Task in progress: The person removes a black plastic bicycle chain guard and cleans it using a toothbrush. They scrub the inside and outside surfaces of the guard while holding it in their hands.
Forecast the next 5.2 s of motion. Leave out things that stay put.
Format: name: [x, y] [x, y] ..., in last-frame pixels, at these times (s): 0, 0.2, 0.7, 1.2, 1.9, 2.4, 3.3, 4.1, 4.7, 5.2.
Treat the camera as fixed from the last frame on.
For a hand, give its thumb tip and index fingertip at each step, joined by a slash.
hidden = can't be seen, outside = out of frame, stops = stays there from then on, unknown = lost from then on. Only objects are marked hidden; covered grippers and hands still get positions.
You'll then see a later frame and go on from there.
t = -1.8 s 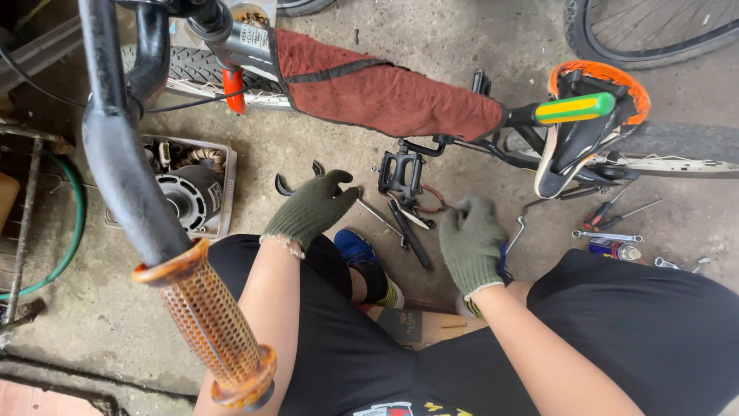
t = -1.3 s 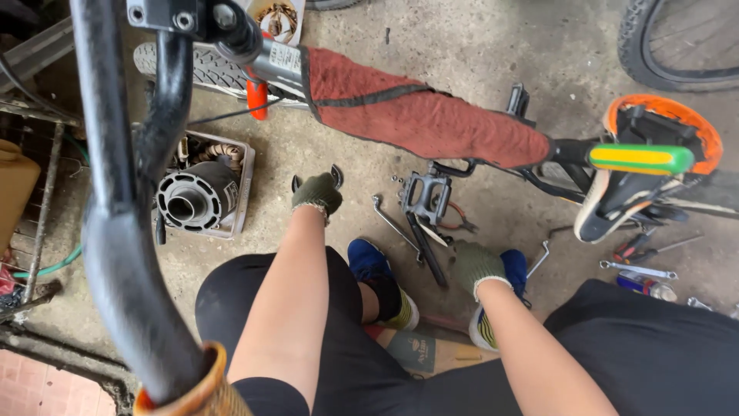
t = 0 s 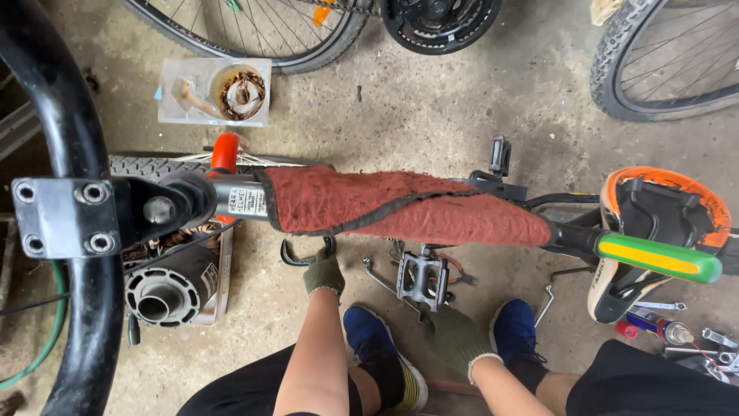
curved black plastic guard: [307, 260] [311, 262] [329, 258] [345, 246] [346, 248] outside outside outside outside outside
left hand: [331, 270]/[329, 252] [336, 265]/[333, 236] [346, 261]/[343, 245] [351, 251]/[351, 245] [353, 241]/[349, 228] [404, 322]/[396, 285] outside/[467, 366] [359, 291]/[392, 287] [383, 290]/[411, 295] [411, 306]/[432, 311]
right hand: [427, 324]/[429, 325] [424, 318]/[425, 313] [426, 319]/[425, 310] [425, 321]/[423, 313] [428, 319]/[428, 309] [473, 380]/[478, 348] outside/[440, 390] outside/[438, 369] outside/[463, 404] outside

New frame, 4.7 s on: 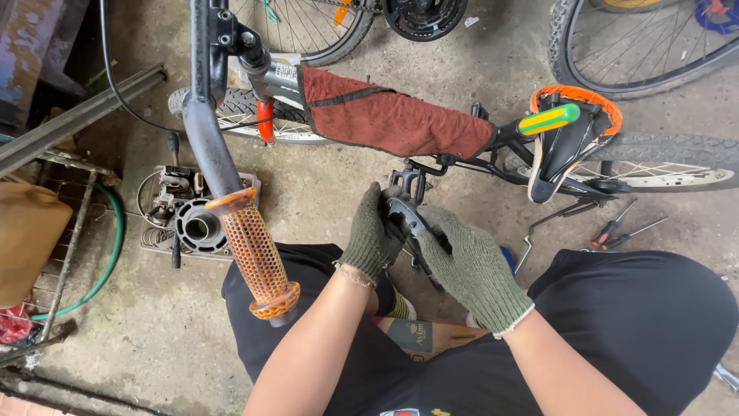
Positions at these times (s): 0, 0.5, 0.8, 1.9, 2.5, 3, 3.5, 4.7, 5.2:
curved black plastic guard: [418, 235] [421, 235] [426, 232] [483, 198] [552, 217] [593, 213] [597, 216] hidden hidden
left hand: [374, 184]/[394, 189] [392, 188]/[408, 194] [383, 184]/[401, 188] [392, 177]/[412, 164] [443, 177]/[440, 211] [469, 180]/[495, 200] [445, 180]/[439, 208] [452, 227]/[448, 233] [461, 215]/[454, 230]
right hand: [414, 240]/[419, 216] [426, 232]/[442, 201] [410, 234]/[426, 216] [483, 204]/[487, 170] [555, 217]/[544, 207] [587, 231]/[600, 199] [570, 228]/[567, 206] unknown

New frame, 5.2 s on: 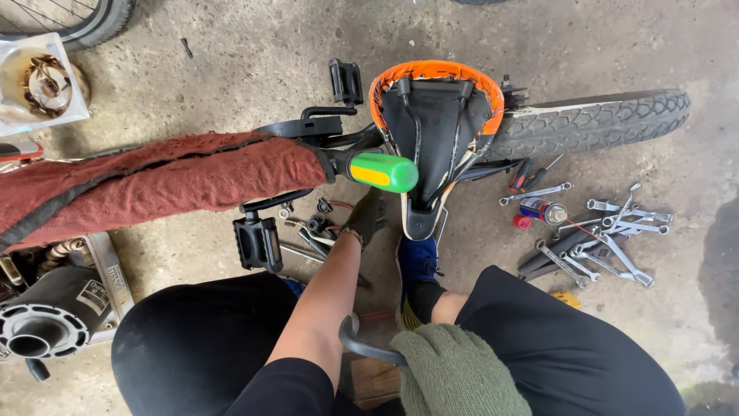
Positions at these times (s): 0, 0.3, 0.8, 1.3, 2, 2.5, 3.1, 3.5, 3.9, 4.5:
curved black plastic guard: hidden hidden [388, 288] [353, 291] [241, 300] [249, 302] [269, 281] [348, 315] [382, 301] [400, 358]
white and green toothbrush: [319, 238] [319, 238] hidden hidden hidden hidden [344, 235] [425, 358] [451, 344] [460, 400]
left hand: [380, 182]/[381, 194] [376, 178]/[374, 190] [351, 213]/[358, 209] [344, 262]/[351, 256] [209, 280]/[227, 230] [214, 280]/[229, 229] [243, 241]/[220, 200] [340, 287]/[352, 262] [408, 265]/[413, 251] [417, 311]/[435, 268]

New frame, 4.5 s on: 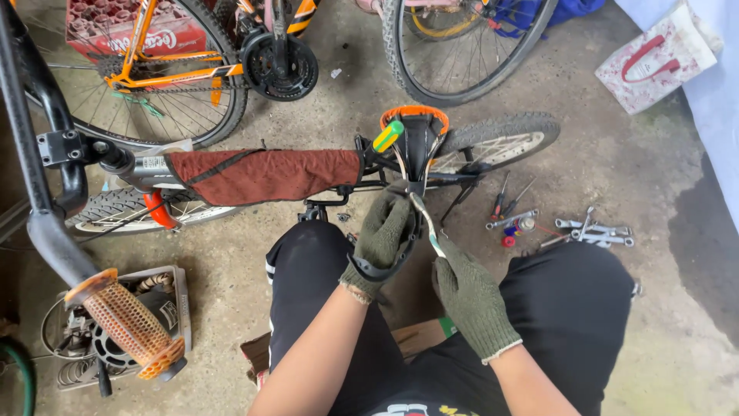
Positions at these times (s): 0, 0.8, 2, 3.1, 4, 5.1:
curved black plastic guard: [402, 248] [362, 262] [358, 270] [356, 266] stops
white and green toothbrush: [431, 229] [408, 245] [401, 248] [386, 275] [384, 283] [381, 276]
left hand: [405, 206]/[412, 185] [380, 218]/[384, 203] [382, 227]/[389, 207] [353, 213]/[351, 195] [346, 210]/[342, 195] [351, 210]/[351, 195]
right hand: [438, 269]/[438, 237] [420, 285]/[416, 250] [412, 284]/[410, 253] [397, 323]/[392, 295] [390, 328]/[388, 283] [385, 325]/[386, 283]

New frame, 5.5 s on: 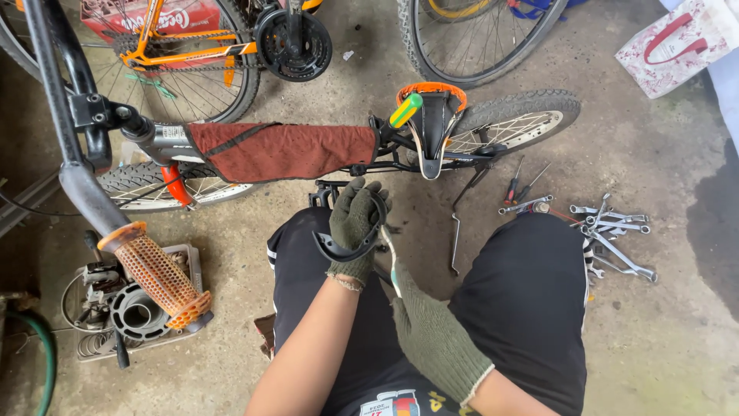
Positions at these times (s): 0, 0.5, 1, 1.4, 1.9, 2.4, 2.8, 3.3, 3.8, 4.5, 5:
curved black plastic guard: [366, 245] [371, 246] [371, 247] [368, 246] [367, 242] [372, 249] [371, 246] [368, 247] [363, 244] [377, 243] [384, 252]
white and green toothbrush: [393, 261] [397, 259] [400, 254] [391, 265] [396, 240] [400, 249] [395, 256] [390, 264] [388, 262] [375, 269] [385, 268]
left hand: [362, 193]/[362, 181] [371, 195]/[371, 181] [369, 194]/[368, 180] [365, 193]/[364, 180] [362, 192]/[361, 179] [374, 192]/[375, 177] [367, 193]/[367, 178] [363, 190]/[359, 174] [358, 186]/[354, 175] [391, 194]/[389, 182] [405, 211]/[405, 198]
right hand: [395, 308]/[397, 265] [398, 309]/[402, 264] [401, 300]/[406, 261] [396, 314]/[401, 269] [399, 292]/[396, 262] [404, 298]/[401, 269] [397, 304]/[396, 267] [394, 313]/[387, 284] [397, 306]/[390, 275] [395, 304]/[389, 277] [406, 303]/[399, 281]

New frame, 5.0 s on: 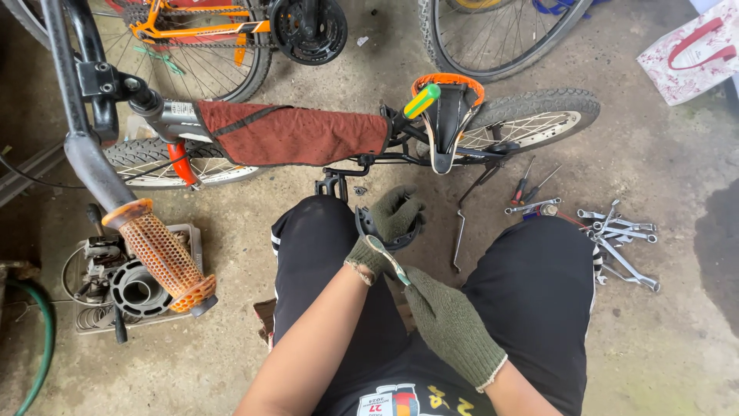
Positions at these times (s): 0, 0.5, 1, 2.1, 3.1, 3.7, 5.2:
curved black plastic guard: [390, 244] [454, 221] [447, 233] [443, 253] [394, 241] [382, 231] [376, 231]
white and green toothbrush: [391, 261] [494, 208] [491, 194] [451, 204] [431, 214] [429, 209] [428, 208]
left hand: [415, 204]/[416, 190] [414, 207]/[409, 187] [407, 186]/[421, 191] [438, 225]/[444, 210] [401, 213]/[402, 205] [412, 230]/[428, 203] [370, 194]/[402, 188]
right hand: [411, 298]/[405, 275] [449, 220]/[466, 235] [476, 220]/[465, 217] [455, 236]/[444, 251] [437, 250]/[436, 233] [437, 241]/[440, 228] [434, 243]/[436, 231]

